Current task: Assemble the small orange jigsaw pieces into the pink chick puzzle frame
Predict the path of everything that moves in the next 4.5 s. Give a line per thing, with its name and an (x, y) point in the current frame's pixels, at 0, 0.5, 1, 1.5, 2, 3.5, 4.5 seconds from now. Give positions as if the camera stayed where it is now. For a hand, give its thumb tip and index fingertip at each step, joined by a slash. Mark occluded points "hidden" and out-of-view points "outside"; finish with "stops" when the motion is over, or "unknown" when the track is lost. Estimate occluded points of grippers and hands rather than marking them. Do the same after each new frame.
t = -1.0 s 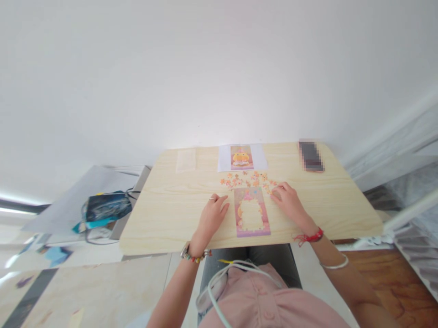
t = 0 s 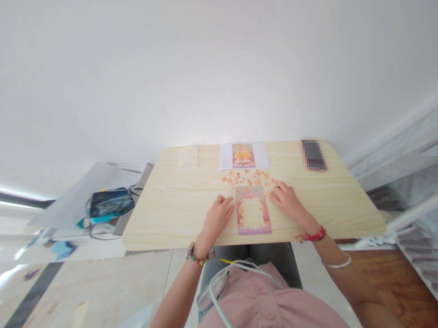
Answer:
small pink-orange jigsaw piece: (270, 193) (257, 198) (249, 198) (249, 196) (252, 204) (249, 198) hidden
left hand: (231, 207)/(233, 199) (236, 206)/(238, 202) (244, 203)/(244, 203) (249, 203)/(248, 206) (252, 204)/(248, 209) (244, 201)/(245, 204) (228, 198)/(230, 196)
right hand: (271, 196)/(271, 197) (257, 201)/(258, 202) (253, 202)/(252, 199) (255, 200)/(250, 202) (258, 203)/(257, 208) (253, 201)/(256, 204) (261, 177)/(260, 177)

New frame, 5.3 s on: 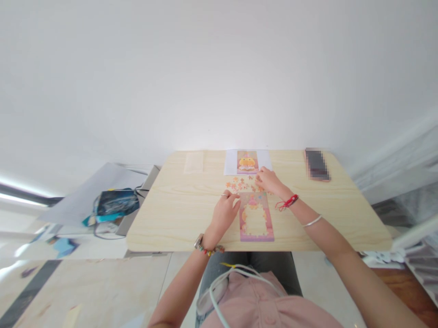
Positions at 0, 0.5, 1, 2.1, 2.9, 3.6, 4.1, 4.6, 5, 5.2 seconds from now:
small pink-orange jigsaw piece: hidden (254, 176) (255, 175) (247, 200) (248, 207) (248, 206) (248, 208) (249, 207) hidden hidden
left hand: (238, 202)/(240, 199) (241, 198)/(242, 197) (241, 198)/(242, 197) (246, 201)/(243, 208) (243, 211)/(245, 212) (242, 214)/(248, 207) (244, 213)/(248, 210) (246, 210)/(246, 214) (246, 209)/(247, 207) (245, 207)/(245, 202)
right hand: (258, 181)/(258, 182) (254, 178)/(256, 181) (254, 177)/(257, 179) (251, 201)/(251, 200) (251, 208)/(252, 210) (255, 211)/(249, 208) (255, 214)/(249, 212) (254, 215)/(249, 211) (279, 186)/(273, 186) (277, 181)/(272, 180)

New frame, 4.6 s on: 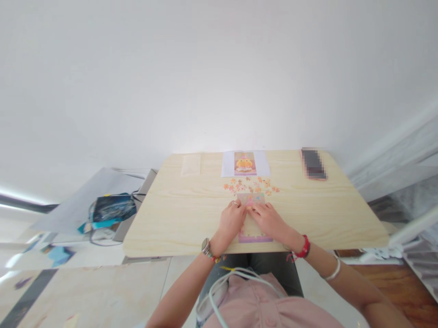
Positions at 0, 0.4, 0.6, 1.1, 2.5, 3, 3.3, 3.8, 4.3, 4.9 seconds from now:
small orange jigsaw piece: hidden hidden hidden hidden (233, 181) (233, 180) (234, 180) (258, 203) (257, 206) hidden
left hand: (244, 211)/(244, 215) (244, 210)/(245, 208) (243, 209)/(243, 204) (235, 213)/(236, 209) (221, 210)/(222, 208) (221, 210)/(222, 208) (222, 211)/(223, 209) (245, 215)/(248, 210) (248, 218)/(252, 211) (221, 205)/(222, 199)
right hand: (252, 216)/(247, 213) (276, 186)/(270, 186) (275, 181)/(269, 180) (270, 182)/(270, 182) (253, 182)/(251, 184) (235, 182)/(235, 181) (236, 181)/(237, 181) (260, 207)/(263, 207) (260, 207)/(263, 208) (283, 186)/(282, 186)

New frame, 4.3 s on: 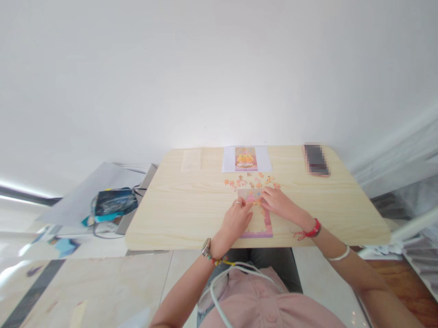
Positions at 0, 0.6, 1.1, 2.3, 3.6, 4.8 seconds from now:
small orange jigsaw piece: hidden (269, 187) (268, 187) (258, 203) hidden hidden
small yellow-orange jigsaw piece: hidden hidden hidden (275, 184) (276, 185) (257, 206)
left hand: (249, 213)/(253, 207) (221, 200)/(222, 194) (226, 202)/(228, 196) (252, 211)/(256, 208) (227, 206)/(230, 200) (251, 215)/(256, 211)
right hand: (261, 203)/(264, 204) (284, 182)/(283, 183) (271, 189)/(270, 190) (261, 202)/(263, 206) (280, 186)/(278, 186) (261, 207)/(260, 206)

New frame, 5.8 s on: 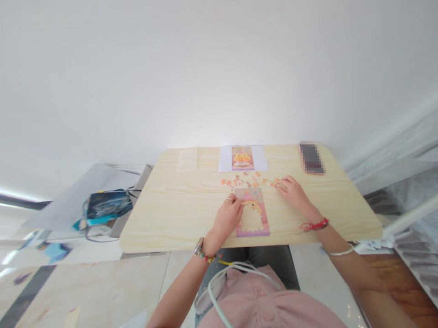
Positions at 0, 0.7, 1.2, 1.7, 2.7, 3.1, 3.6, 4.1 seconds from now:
orange jigsaw piece with black dot: (265, 180) (264, 184) (243, 205) stops
small yellow-orange jigsaw piece: hidden hidden (272, 185) (272, 185) (272, 185) (272, 185) (268, 190) (252, 204)
left hand: (241, 205)/(245, 204) (231, 210)/(235, 207) (233, 212)/(237, 209) (237, 215)/(240, 213) (236, 211)/(238, 210) (233, 208)/(236, 205) (236, 210)/(237, 209) (240, 214)/(243, 213)
right hand: (278, 187)/(275, 186) (264, 188)/(264, 187) (246, 208)/(247, 205) (245, 209)/(246, 207) (280, 189)/(277, 189) (281, 183)/(278, 181) (271, 193)/(269, 193) (252, 207)/(253, 206)

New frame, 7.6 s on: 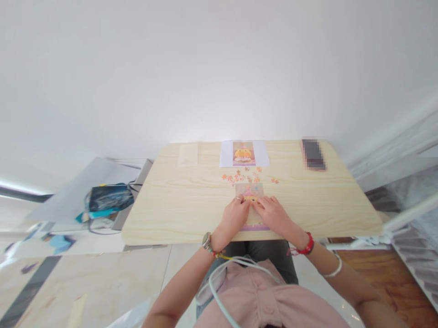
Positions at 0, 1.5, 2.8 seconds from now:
left hand: (247, 207)/(247, 208) (220, 180)/(222, 179) (228, 201)/(231, 195)
right hand: (257, 210)/(254, 209) (264, 174)/(262, 175) (263, 179)/(262, 178)

